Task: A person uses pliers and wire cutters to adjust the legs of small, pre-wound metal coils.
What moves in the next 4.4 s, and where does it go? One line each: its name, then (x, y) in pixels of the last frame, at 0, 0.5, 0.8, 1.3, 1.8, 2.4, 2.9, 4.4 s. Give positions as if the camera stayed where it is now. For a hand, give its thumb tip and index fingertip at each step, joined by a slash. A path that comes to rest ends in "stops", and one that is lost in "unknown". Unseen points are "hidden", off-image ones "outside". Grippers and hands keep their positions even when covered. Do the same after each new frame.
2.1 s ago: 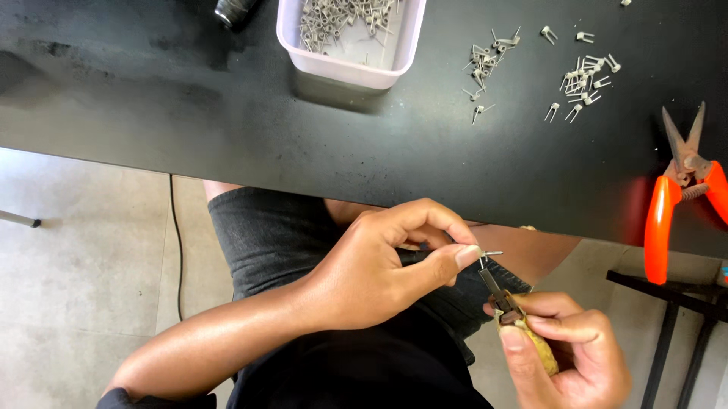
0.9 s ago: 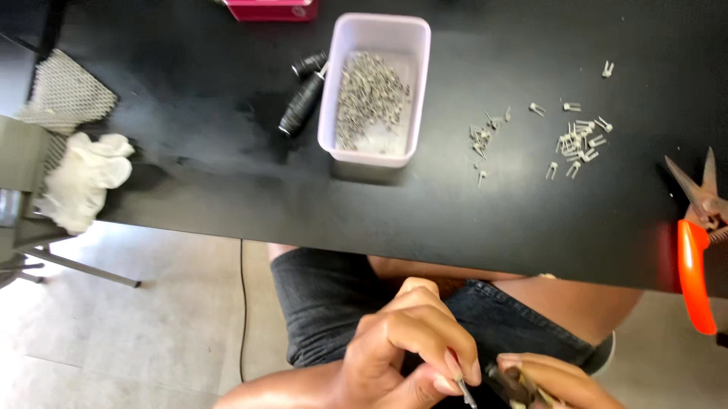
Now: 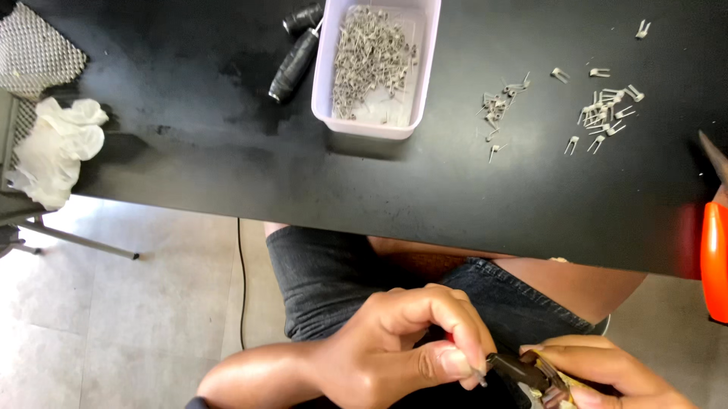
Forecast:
yellow-handled pliers: (546, 384) (552, 362) (543, 383) (556, 371) (545, 364) (554, 361) (552, 376) hidden
red and black screwdriver: (475, 373) (471, 379) (431, 351) (449, 304) (457, 292) (455, 293) (448, 313) (451, 366)
small metal coil: (480, 373) (482, 384) (474, 389) (501, 314) (503, 300) (507, 296) (505, 317) hidden
left hand: (464, 355)/(474, 364) (468, 364)/(480, 348) (477, 367)/(470, 373) (488, 309)/(492, 314) (491, 295)/(490, 303) (495, 293)/(494, 302) (491, 314)/(490, 319) outside
right hand: (566, 392)/(533, 354) (568, 381)/(575, 376) (564, 407)/(566, 390) outside/(556, 385) (555, 391)/(572, 384) (560, 386)/(582, 385) (571, 402)/(582, 381) outside

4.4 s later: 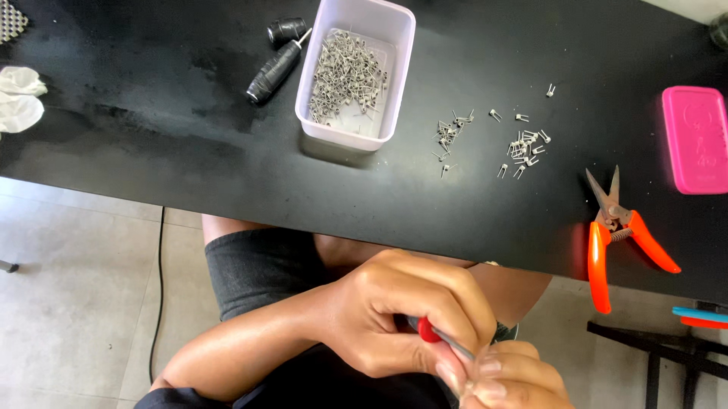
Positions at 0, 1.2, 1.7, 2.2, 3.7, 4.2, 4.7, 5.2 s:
yellow-handled pliers: hidden (516, 389) (508, 382) (461, 346) (452, 332) stops
red and black screwdriver: (428, 329) (418, 327) (407, 334) (396, 326) (480, 227) (488, 224) (441, 222) (395, 266)
orange-handled wire cutters: (613, 215) (613, 215) (613, 215) (613, 215) (530, 260) (536, 266) (617, 204) (621, 202)
small metal coil: hidden hidden hidden (459, 344) (546, 225) (550, 224) (494, 213) (452, 204)
left hand: (456, 377)/(469, 365) (438, 359)/(467, 357) (446, 375)/(464, 359) (457, 340)/(460, 330) (519, 209)/(535, 227) (528, 212)/(543, 222) (421, 215)/(445, 218) (420, 248)/(449, 233)
right hand: (469, 392)/(487, 398) (461, 392)/(500, 366) (455, 386)/(488, 364) (454, 341)/(464, 306) (525, 319)/(543, 265) (548, 306)/(568, 252) (594, 219)/(647, 178) (518, 227)/(506, 222)

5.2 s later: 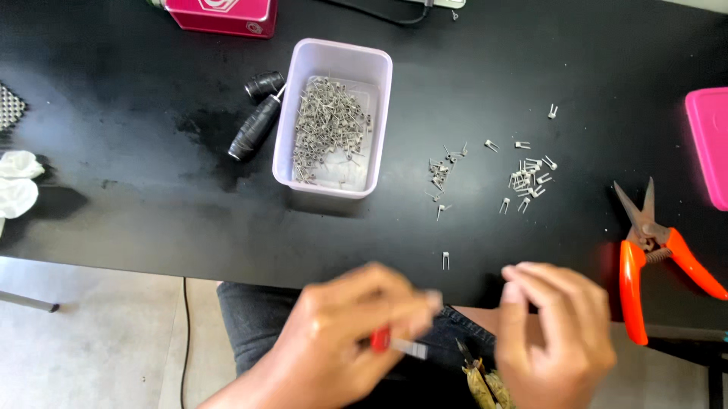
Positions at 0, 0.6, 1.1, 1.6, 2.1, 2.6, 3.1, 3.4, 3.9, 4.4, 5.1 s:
red and black screwdriver: (381, 340) (396, 371) (405, 389) (403, 392) (398, 366) (395, 364) (416, 380) (417, 384) (434, 346) (444, 332) (426, 317)
small metal coil: (446, 257) (446, 257) (442, 254) (475, 228) (506, 202) stops
small metal coil: (441, 208) (441, 208) (441, 208) (444, 209) (459, 334) (459, 356) (496, 370) (498, 380) (469, 350) (473, 328) (455, 310)
left hand: (409, 316)/(438, 301) outside/(391, 403) (415, 406)/outside (422, 408)/outside (438, 338)/(445, 338) (441, 350)/(448, 357) (435, 380)/(452, 374) (443, 391)/(456, 390) (454, 350)/(467, 349) (462, 331)/(463, 332) (435, 315)/(443, 316)
right hand: (523, 276)/(509, 270) (479, 292)/(467, 287) (455, 258)/(454, 242) (450, 216)/(452, 207) (471, 331)/(470, 330) (468, 360)/(448, 353) (501, 378)/(495, 363) (507, 386)/(500, 373) (487, 380)/(491, 329) (468, 390)/(472, 358) (493, 385)/(509, 382)

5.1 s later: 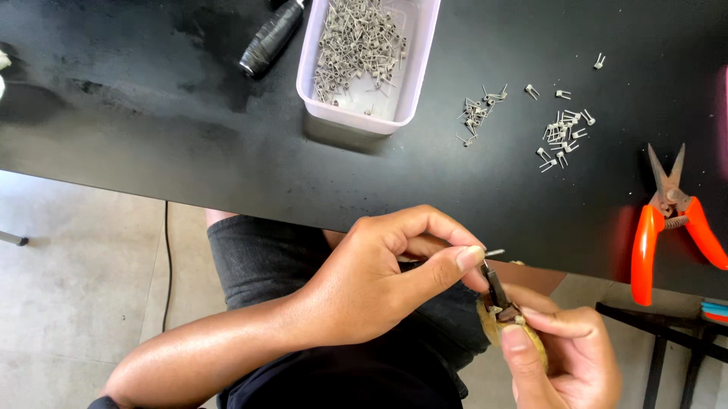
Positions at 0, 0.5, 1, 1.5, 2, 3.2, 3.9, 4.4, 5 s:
yellow-handled pliers: (504, 311) (500, 320) (500, 321) (500, 319) (500, 320) (505, 326) (504, 332) (517, 344) (514, 337)
red and black screwdriver: (461, 259) (437, 259) (446, 276) (455, 270) (457, 268) (480, 252) (477, 256) (493, 298) (438, 294)
small metal coil: (485, 256) (470, 254) (480, 273) (482, 263) (482, 258) (487, 251) (475, 256) (498, 296) (492, 291)
left hand: (474, 256)/(477, 259) (455, 255)/(491, 253) (464, 276)/(471, 278) (466, 267)/(477, 267) (465, 258)/(481, 261) (484, 262)/(483, 238) (450, 255)/(472, 252) (486, 314)/(482, 277) (472, 298)/(468, 259)
right hand: (512, 332)/(527, 330) (501, 337)/(519, 339) (519, 334)/(531, 332) (514, 339)/(525, 333) (511, 339)/(523, 336) (508, 348)/(533, 349) (509, 354)/(529, 351) (522, 365)/(542, 358) (516, 354)/(538, 349)

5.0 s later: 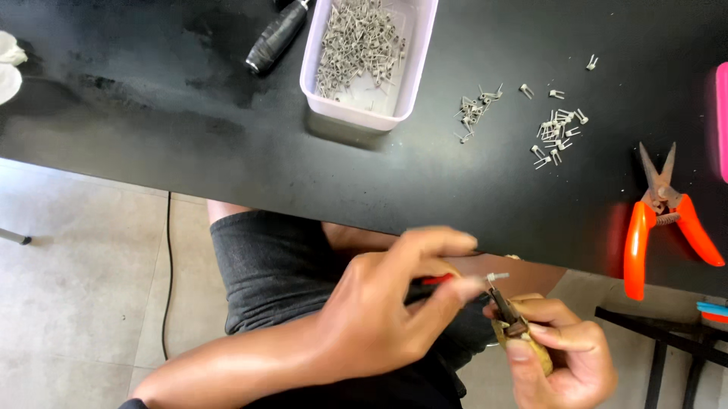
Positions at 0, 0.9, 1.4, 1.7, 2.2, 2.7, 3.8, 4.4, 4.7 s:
yellow-handled pliers: (513, 324) (508, 326) (505, 321) (505, 326) (508, 330) (507, 331) (478, 356) (485, 358) (503, 367)
red and black screwdriver: (439, 279) (487, 274) (469, 271) (443, 270) (448, 267) (440, 264) (488, 335) (472, 339) (454, 320)
small metal coil: (491, 277) (491, 274) (481, 269) (488, 270) (488, 272) (487, 270) (499, 366) (482, 348) (476, 350)
left hand: (472, 282)/(468, 246) (481, 291)/(483, 270) (464, 272)/(472, 257) (475, 288)/(483, 257) (476, 271)/(476, 262) (472, 268)/(472, 266) (484, 352)/(476, 346) (473, 327)/(472, 333) (466, 334)/(472, 339)
right hand: (515, 342)/(536, 337) (511, 346)/(532, 340) (507, 342)/(527, 338) (507, 343)/(527, 341) (513, 348)/(532, 343) (513, 346)/(531, 348) (491, 373)/(472, 328) (496, 368)/(481, 330) (522, 372)/(497, 338)

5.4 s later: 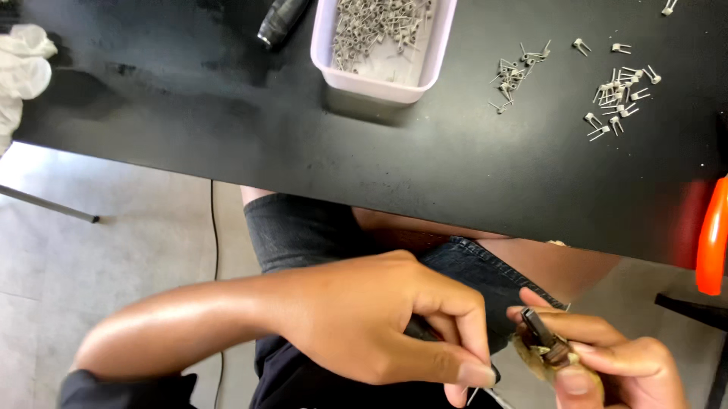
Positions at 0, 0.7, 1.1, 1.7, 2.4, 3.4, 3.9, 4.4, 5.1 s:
yellow-handled pliers: (554, 351) (539, 355) (532, 351) (548, 352) (548, 363) (551, 402) outside outside outside
red and black screwdriver: (444, 343) (457, 275) (459, 270) (462, 278) (423, 303) (473, 348) (484, 343) (472, 330) (461, 328)
small metal coil: (483, 386) (509, 291) (517, 286) (529, 287) hidden (522, 398) outside (516, 376) hidden
left hand: (485, 374)/(468, 377) (491, 288)/(483, 291) (505, 279)/(498, 282) (518, 288)/(510, 292) (469, 339)/(493, 318) outside/(543, 397) (501, 399)/(529, 407) (494, 390)/(541, 372) (503, 375)/(519, 370)
right hand: (577, 371)/(584, 359) (556, 376)/(569, 377) (540, 371)/(560, 367) (556, 375)/(577, 368) (574, 391)/(583, 371) (512, 391)/(539, 407) (519, 403)/outside (531, 405)/(575, 386) (499, 375)/(562, 382)

